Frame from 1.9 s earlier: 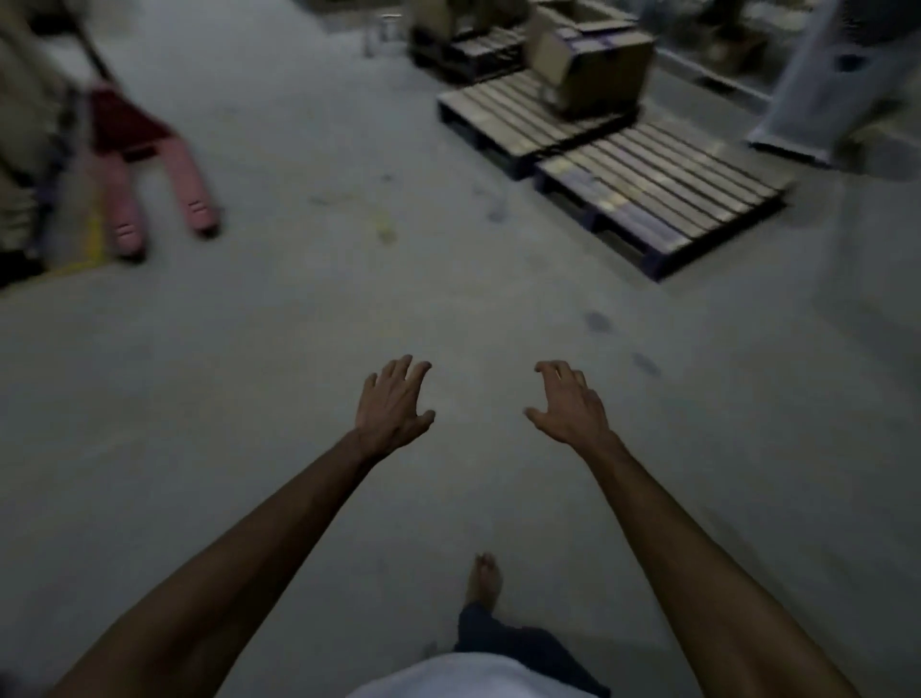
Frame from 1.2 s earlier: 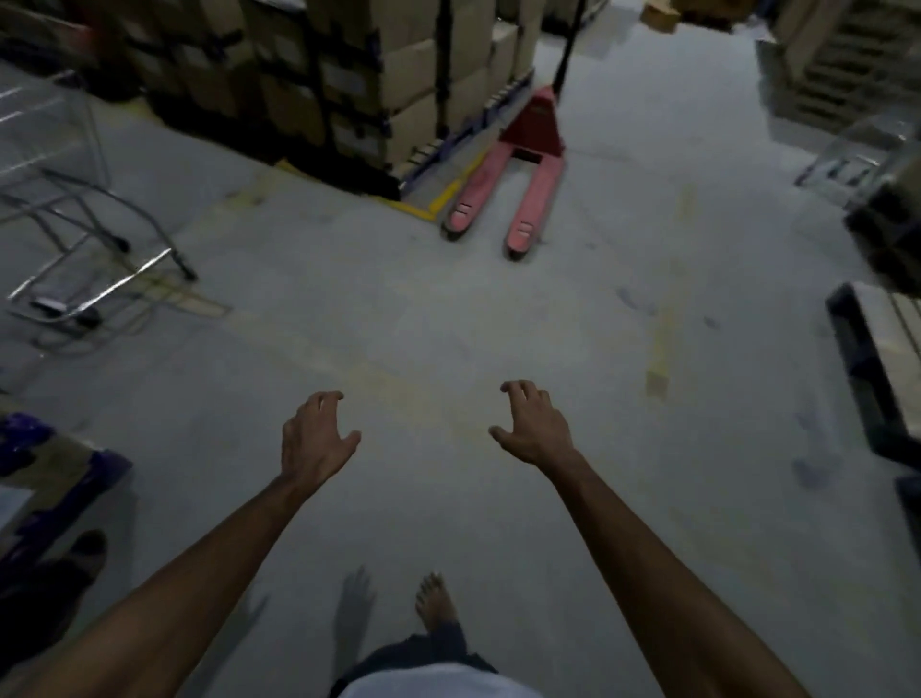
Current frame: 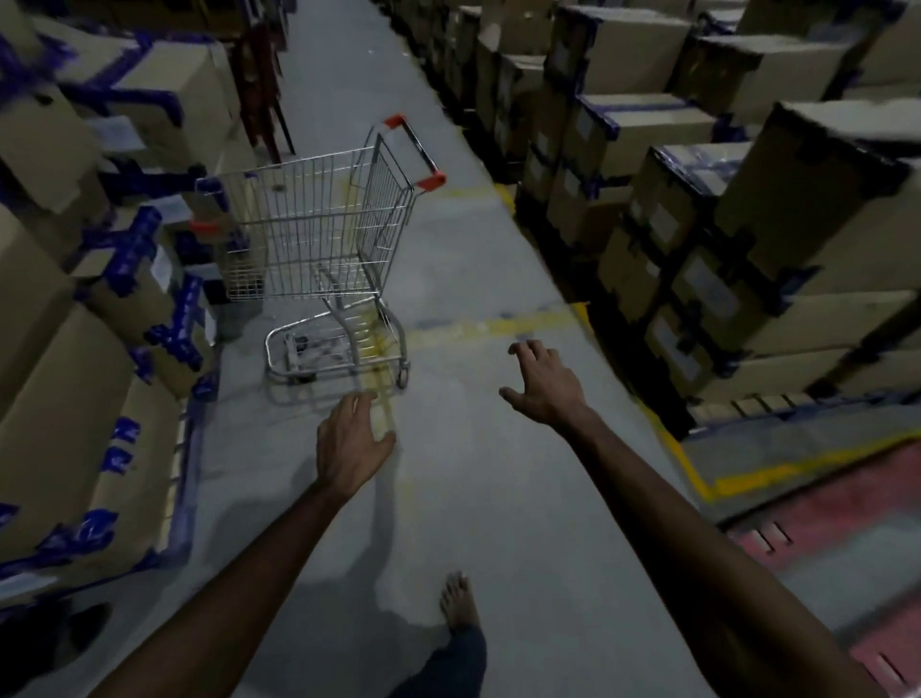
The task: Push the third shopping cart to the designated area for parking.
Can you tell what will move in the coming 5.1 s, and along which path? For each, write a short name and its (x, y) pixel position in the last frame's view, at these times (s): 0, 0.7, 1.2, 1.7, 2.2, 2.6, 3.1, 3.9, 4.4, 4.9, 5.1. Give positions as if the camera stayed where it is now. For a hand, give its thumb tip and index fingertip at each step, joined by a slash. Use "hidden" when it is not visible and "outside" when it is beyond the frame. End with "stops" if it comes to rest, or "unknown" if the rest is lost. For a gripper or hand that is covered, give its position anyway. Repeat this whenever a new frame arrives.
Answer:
wire shopping cart with orange handle ends: (319, 252) (319, 252) (319, 252) (316, 260) (323, 262) (323, 274) (346, 327) (401, 460) (427, 559) outside outside
left hand: (390, 438)/(374, 405) (457, 179)/(446, 160) (443, 125)/(419, 128) (434, 147)/(429, 159) (427, 148)/(433, 159) (432, 144)/(437, 164) (440, 160)/(446, 177) (474, 228)/(481, 233) (491, 293)/(505, 297) (502, 399)/(515, 414) (495, 446)/(506, 452)
right hand: (503, 390)/(516, 353) (504, 189)/(508, 175) (456, 126)/(432, 104) (408, 127)/(409, 132) (404, 130)/(401, 126) (402, 134)/(398, 132) (391, 152)/(385, 142) (391, 223)/(374, 232) (418, 277)/(393, 281) (399, 376)/(359, 425) (376, 429)/(338, 478)

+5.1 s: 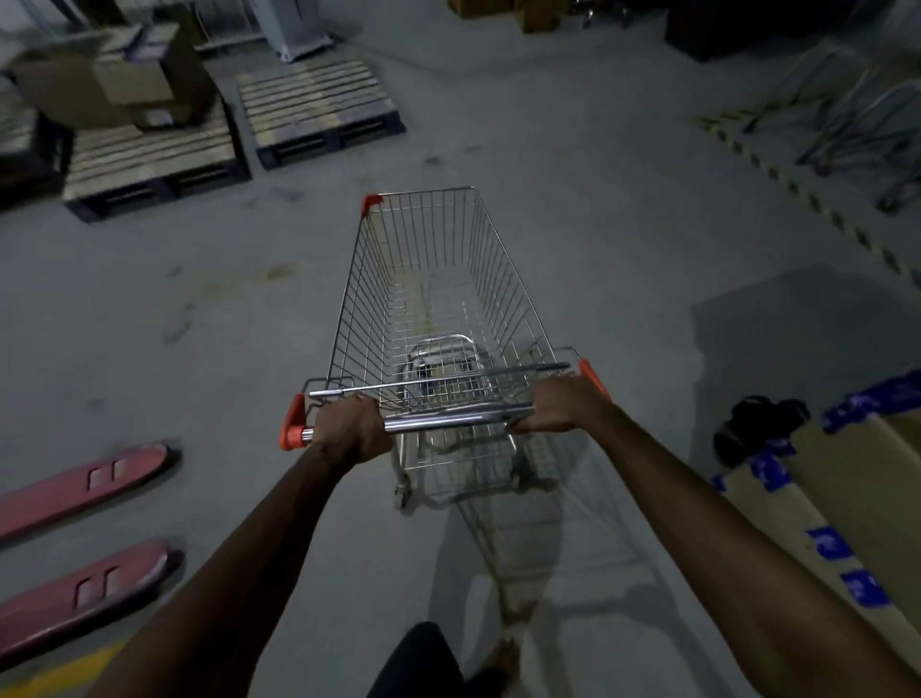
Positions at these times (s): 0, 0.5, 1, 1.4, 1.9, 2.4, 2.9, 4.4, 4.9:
wire shopping cart with orange handle ends: (436, 324) (493, 227) (577, 164) (658, 130) (760, 103) (875, 82) outside outside outside
left hand: (379, 437)/(368, 428) (437, 284)/(429, 280) (520, 195)/(514, 188) (605, 140)/(599, 137) (699, 103)/(693, 100) (808, 74)/(802, 71) outside outside outside
right hand: (502, 429)/(528, 403) (537, 286)/(561, 285) (605, 208)/(629, 217) (685, 160)/(706, 169) (769, 119)/(793, 134) (873, 95)/(896, 111) outside outside outside

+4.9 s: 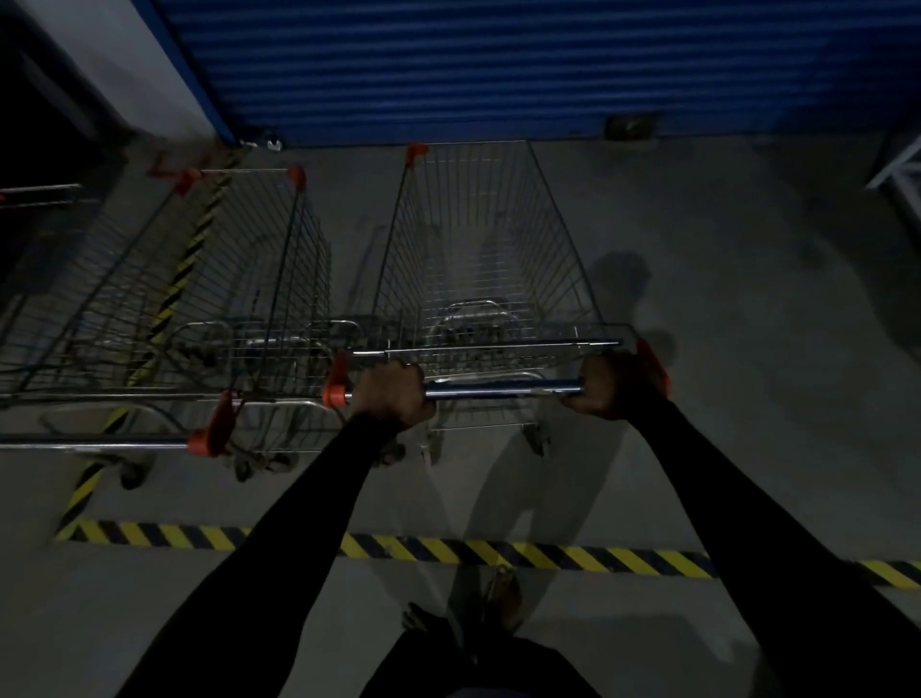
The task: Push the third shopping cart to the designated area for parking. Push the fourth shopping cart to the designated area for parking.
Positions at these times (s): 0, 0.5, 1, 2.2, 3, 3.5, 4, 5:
wire shopping cart with orange handle ends: (479, 281) (474, 286) (467, 318) hidden hidden hidden hidden hidden
left hand: (432, 403)/(409, 387) (427, 403)/(404, 389) (434, 433)/(409, 390) outside unknown
right hand: (558, 395)/(588, 385) (556, 401)/(588, 392) (552, 436)/(579, 420) outside unknown

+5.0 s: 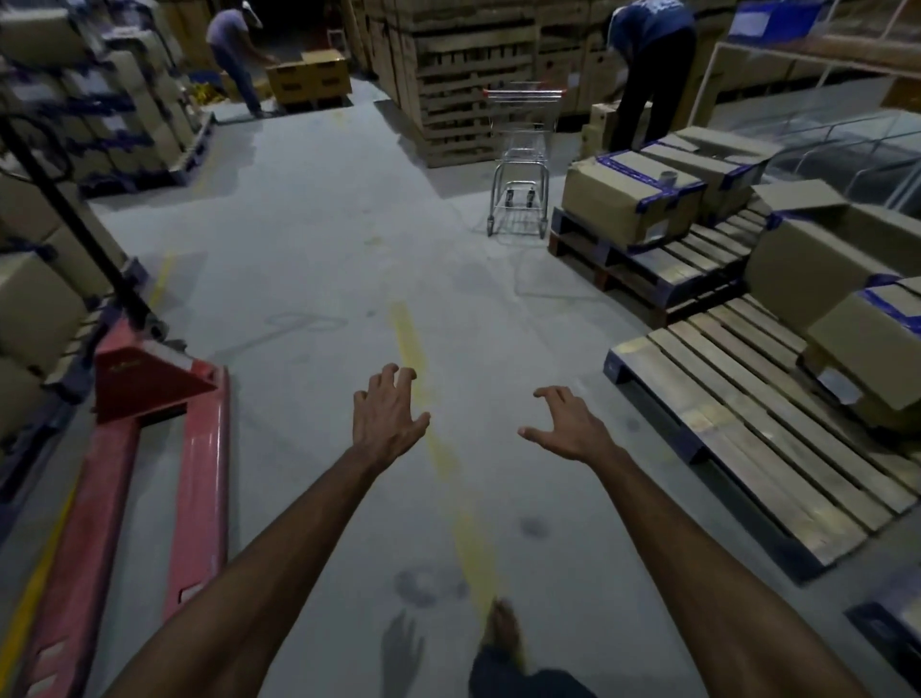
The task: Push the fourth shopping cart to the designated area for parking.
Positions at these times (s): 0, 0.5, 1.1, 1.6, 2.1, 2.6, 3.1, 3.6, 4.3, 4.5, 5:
wire shopping cart with orange handle ends: (521, 155) (521, 155) (521, 155) (521, 155) (521, 155) (524, 145) (511, 140) (465, 144) (384, 174) (367, 189) (338, 228)
left hand: (429, 417)/(411, 382) (441, 240)/(430, 212) (458, 160)/(450, 140) (486, 124)/(477, 112) (504, 91)/(498, 82) (503, 96)/(498, 99) (505, 92)/(502, 95) (482, 97)/(479, 101) (440, 119)/(437, 124) (434, 126)/(430, 133) (427, 142)/(427, 146)
right hand: (521, 430)/(537, 396) (487, 237)/(496, 221) (491, 150)/(502, 140) (522, 100)/(530, 92) (529, 81)/(538, 76) (547, 96)/(550, 98) (549, 90)/(551, 88) (521, 89)/(522, 89) (459, 102)/(459, 102) (443, 109)/(443, 106) (406, 128)/(404, 129)

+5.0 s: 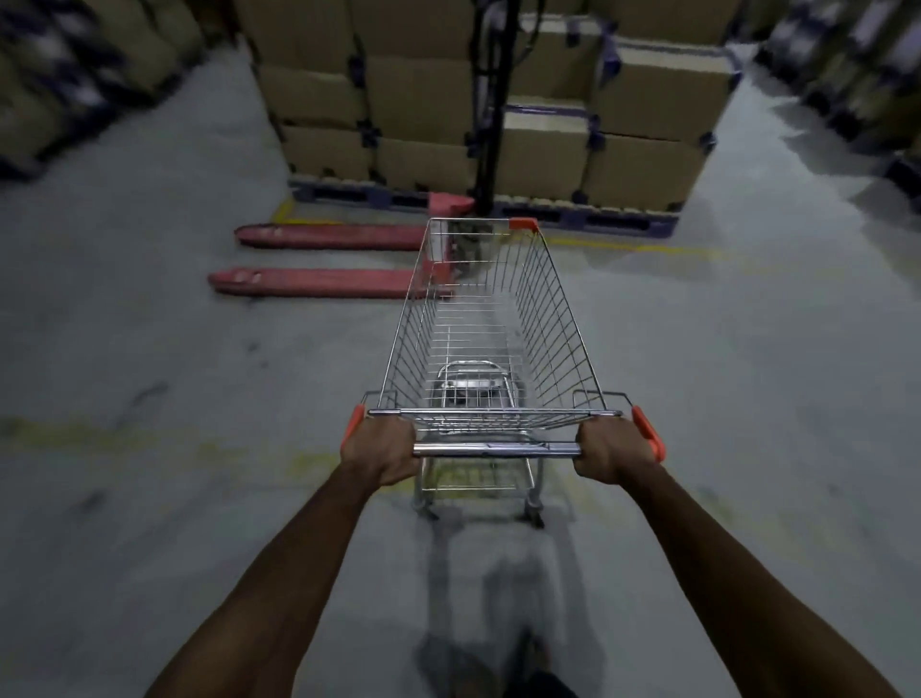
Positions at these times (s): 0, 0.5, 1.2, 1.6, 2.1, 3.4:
wire shopping cart with orange handle ends: (479, 348) (345, 275) (127, 230) (31, 195) outside outside
left hand: (407, 458)/(397, 455) (327, 382)/(309, 394) (179, 282)/(155, 304) (75, 235)/(61, 258) outside outside
right hand: (587, 456)/(595, 454) (454, 318)/(458, 315) (247, 235)/(254, 233) (151, 205)/(160, 204) (44, 169)/(50, 169) outside

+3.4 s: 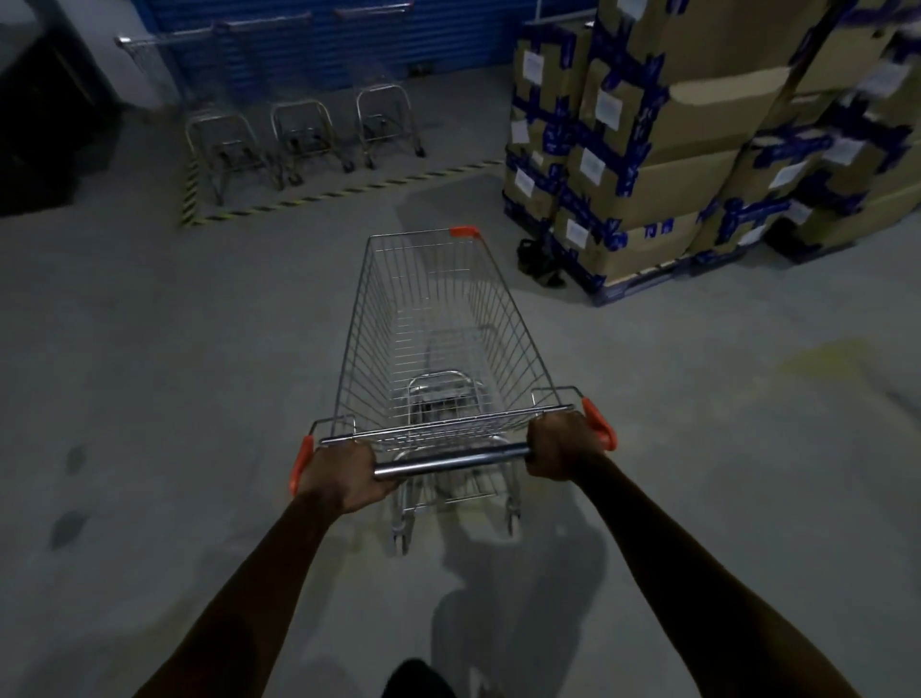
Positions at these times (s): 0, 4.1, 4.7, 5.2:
wire shopping cart with orange handle ends: (439, 360) outside outside outside
left hand: (413, 471)/(369, 470) (462, 6)/(453, 9) (451, 6)/(446, 9) (449, 2)/outside
right hand: (534, 457)/(546, 450) (493, 0)/outside (489, 2)/outside (468, 4)/outside

